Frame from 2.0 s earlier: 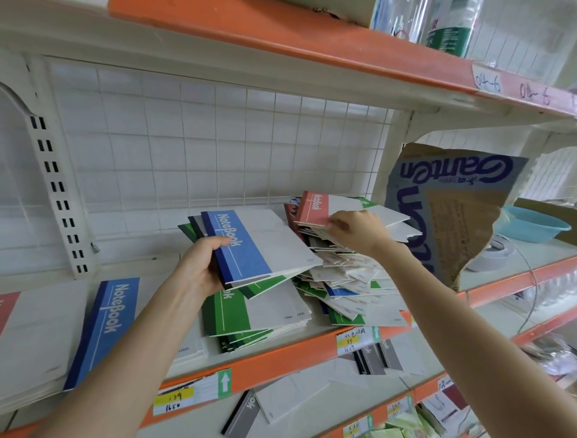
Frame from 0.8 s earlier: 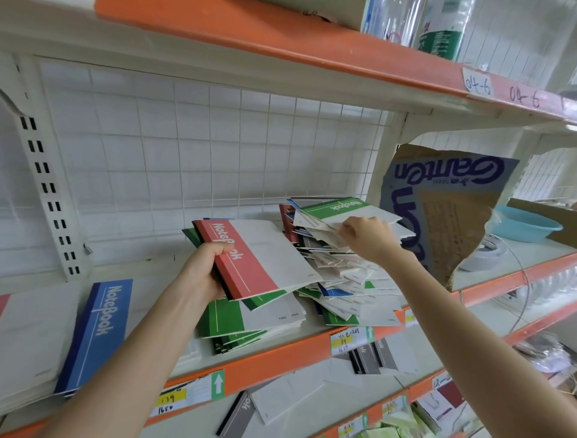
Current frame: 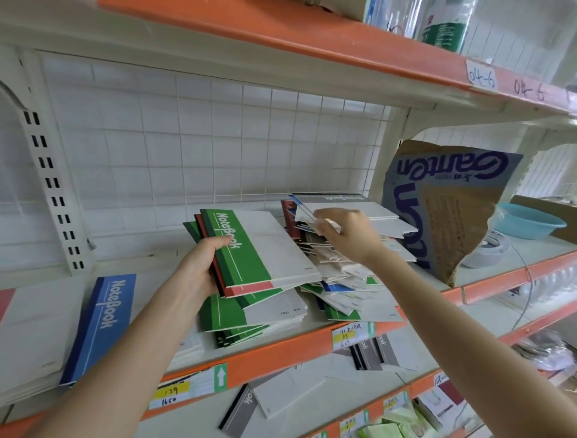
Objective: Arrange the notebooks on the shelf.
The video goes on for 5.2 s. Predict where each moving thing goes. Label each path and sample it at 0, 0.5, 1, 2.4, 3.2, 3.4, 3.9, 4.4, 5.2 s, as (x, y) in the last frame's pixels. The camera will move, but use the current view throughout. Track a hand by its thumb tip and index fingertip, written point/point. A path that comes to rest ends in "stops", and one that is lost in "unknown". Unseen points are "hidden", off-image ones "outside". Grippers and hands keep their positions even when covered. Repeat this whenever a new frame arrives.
red and white notebook: (257, 286) (242, 285) (254, 280) hidden hidden hidden hidden hidden hidden
green and white notebook: (260, 247) (244, 244) (258, 246) (250, 278) (176, 337) (126, 355) outside outside outside
gray and white notebook: (347, 206) (342, 205) (303, 210) hidden hidden hidden outside outside outside
blue and white notebook: hidden hidden (371, 210) (248, 242) (179, 269) (146, 276) (154, 302) (96, 333) (96, 333)
green and white notebook: (260, 297) (245, 297) (254, 291) (248, 294) (190, 356) (153, 369) outside outside outside
left hand: (237, 243)/(241, 247) (223, 241)/(227, 244) (228, 229)/(239, 238) (231, 240)/(232, 240) (166, 280)/(159, 272) (111, 279)/(117, 283) outside outside outside
right hand: (316, 218)/(310, 212) (315, 213)/(328, 221) (328, 217)/(324, 224) (289, 264)/(280, 262) (213, 269)/(222, 277) (185, 274)/(200, 269) (188, 293)/(194, 290) (121, 308)/(139, 321) outside

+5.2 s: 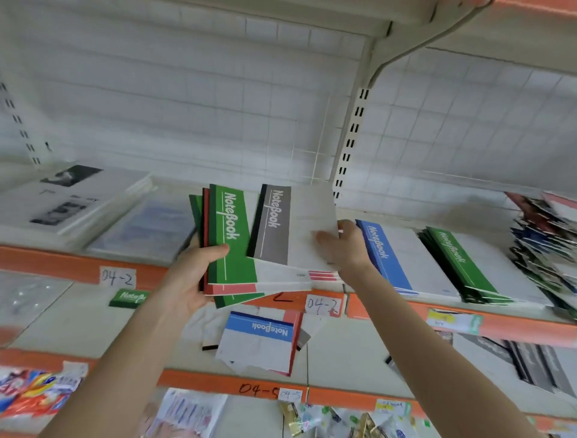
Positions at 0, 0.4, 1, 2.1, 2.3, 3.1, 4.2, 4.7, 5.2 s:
red and white notebook: hidden hidden hidden (305, 238) (372, 236) (480, 258) (390, 237) (324, 224) (331, 237)
green and white notebook: (248, 237) (132, 243) (149, 234) (337, 232) (409, 242) (493, 269) stops
gray and white notebook: (296, 226) (252, 233) (234, 235) stops
green and white notebook: (236, 299) (119, 314) (132, 306) (292, 288) (342, 290) (416, 307) (367, 301) (298, 291) (221, 292)
left hand: (230, 249)/(232, 233) (103, 265)/(98, 244) (120, 256)/(114, 231) (296, 226)/(286, 223) (349, 234)/(334, 223) (429, 264)/(408, 239) (369, 254)/(349, 224) (292, 231)/(275, 216) (213, 238)/(204, 233)
right hand: (318, 231)/(322, 229) (280, 234)/(280, 236) (246, 215)/(250, 236) (370, 242)/(378, 240) (448, 256)/(451, 247) (500, 251)/(495, 263) (379, 243)/(384, 230) (331, 231)/(343, 240) (347, 234)/(353, 227)

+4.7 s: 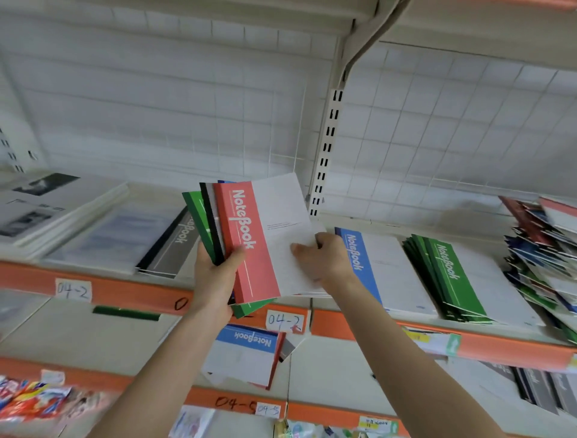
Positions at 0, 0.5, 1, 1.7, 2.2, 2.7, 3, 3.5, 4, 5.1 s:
blue and white notebook: hidden (197, 250) (211, 250) (390, 249) (389, 274) stops
red and white notebook: (270, 238) (297, 248) (295, 272) stops
gray and white notebook: hidden hidden hidden (305, 234) (333, 233) (346, 238) (295, 227) (209, 230) (190, 237) (248, 237)
green and white notebook: (251, 308) (167, 308) (170, 313) (293, 287) (318, 284) (335, 289) (286, 283) (268, 233) (277, 239) (484, 284)
left hand: (247, 243)/(230, 227) (165, 251)/(157, 244) (178, 263)/(175, 244) (285, 237)/(277, 220) (306, 241)/(301, 219) (333, 245)/(312, 228) (267, 245)/(270, 228) (185, 241)/(186, 231) (226, 264)/(227, 249) (411, 269)/(392, 255)
right hand: (295, 242)/(307, 252) (317, 244)/(326, 236) (303, 239)/(314, 235) (415, 260)/(409, 252) (403, 272)/(416, 275) (355, 234)/(355, 234) (323, 228)/(315, 227) (297, 221)/(292, 222) (319, 234)/(308, 235) (499, 282)/(500, 282)

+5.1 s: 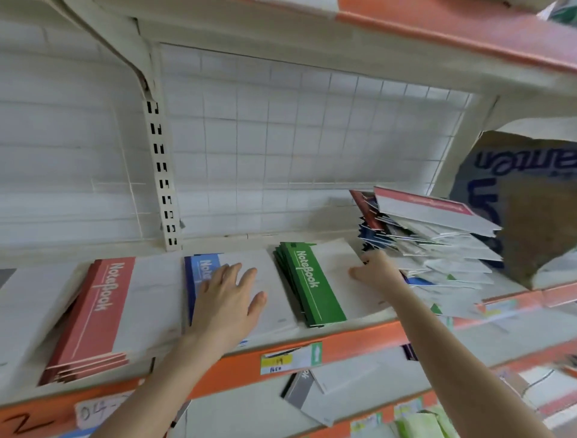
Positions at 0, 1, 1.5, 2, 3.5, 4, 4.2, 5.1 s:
green and white notebook: (332, 282) (379, 298) stops
red and white notebook: (433, 212) (446, 212) (352, 239) (329, 246) (324, 282) (310, 283) (303, 286) (330, 300)
lavender sky-picture notebook: hidden hidden (468, 208) (452, 213) (380, 249) (355, 240) (344, 243) hidden
green and white notebook: hidden hidden hidden hidden (416, 209) (394, 209) (393, 192) (341, 253)
left hand: (262, 287)/(250, 273) (327, 248)/(313, 226) (337, 223)/(334, 237) (306, 260)/(311, 242) (309, 258)/(322, 259) (293, 253)/(298, 253) (283, 260)/(289, 254) (305, 256)/(306, 249)
right hand: (353, 272)/(356, 271) (390, 208)/(388, 206) (378, 245)/(358, 237) (378, 208)/(385, 205) (379, 263)/(361, 259) (398, 223)/(388, 218) (418, 211)/(403, 196) (370, 233)/(361, 230)

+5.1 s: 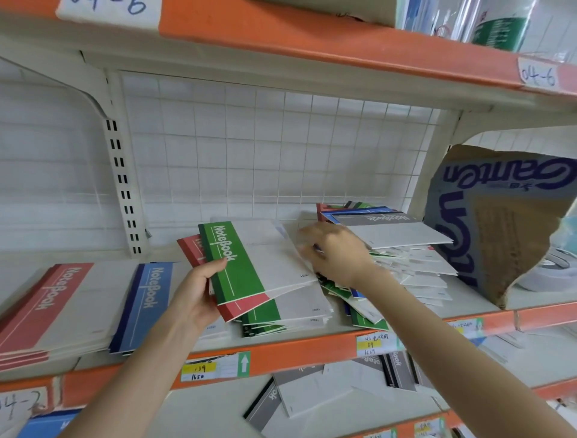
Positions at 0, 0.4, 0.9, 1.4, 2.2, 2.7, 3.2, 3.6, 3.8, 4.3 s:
red and white notebook: (245, 305) (255, 304) (262, 302) (255, 305) (251, 309) (249, 308) (248, 309) (241, 308) (235, 319) (174, 353)
green and white notebook: (257, 258) (270, 256) (282, 257) hidden hidden hidden hidden hidden hidden hidden
gray and white notebook: (392, 229) (393, 228) (344, 216) (276, 262) (268, 275) hidden hidden hidden hidden hidden
blue and white notebook: hidden hidden (396, 223) (396, 223) (288, 241) (270, 257) (266, 259) (253, 288) (248, 302) (173, 332)
red and white notebook: hidden hidden hidden hidden (379, 223) (377, 222) (339, 219) (258, 258) (255, 261) (195, 269)
left hand: (234, 262)/(237, 255) (246, 259)/(249, 252) (250, 249)/(259, 251) (244, 266)/(248, 259) (235, 248)/(246, 252) (236, 266)/(238, 260) (232, 261)/(235, 257) (223, 258)/(233, 263) (223, 269)/(227, 266) (163, 286)/(163, 279)
right hand: (296, 240)/(299, 239) (355, 244)/(365, 240) (362, 231)/(350, 228) (312, 277)/(301, 272) (323, 258)/(309, 255) (326, 224)/(325, 219) (350, 231)/(344, 232) (293, 274)/(287, 273) (286, 265)/(282, 265) (222, 263)/(228, 269)

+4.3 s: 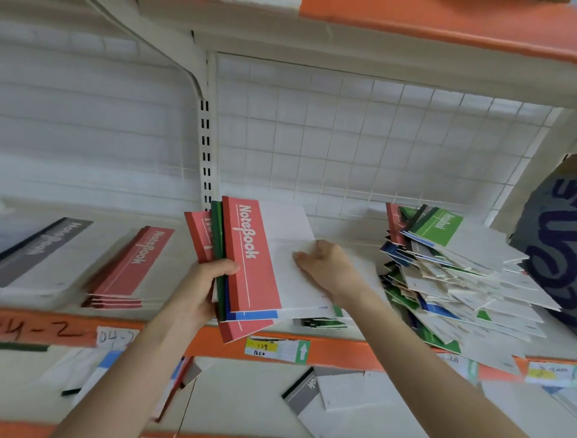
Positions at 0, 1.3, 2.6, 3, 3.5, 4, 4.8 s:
red and white notebook: (245, 328) outside (104, 306) (98, 308) (97, 307) outside outside
gray and white notebook: hidden hidden (144, 249) (146, 249) (146, 245) (130, 244) (30, 251)
blue and white notebook: (270, 314) outside (259, 269) (243, 275) stops
red and white notebook: (275, 253) (154, 261) hidden hidden hidden (23, 262) (23, 262)
left hand: (241, 263)/(242, 256) outside (115, 244)/(118, 239) (108, 250)/(114, 243) (106, 245)/(110, 235) outside outside
right hand: (293, 251)/(299, 257) (195, 262)/(209, 259) (274, 267)/(292, 252) (254, 267)/(272, 263) (163, 244)/(190, 238) (141, 242)/(161, 226) (32, 226)/(30, 249)

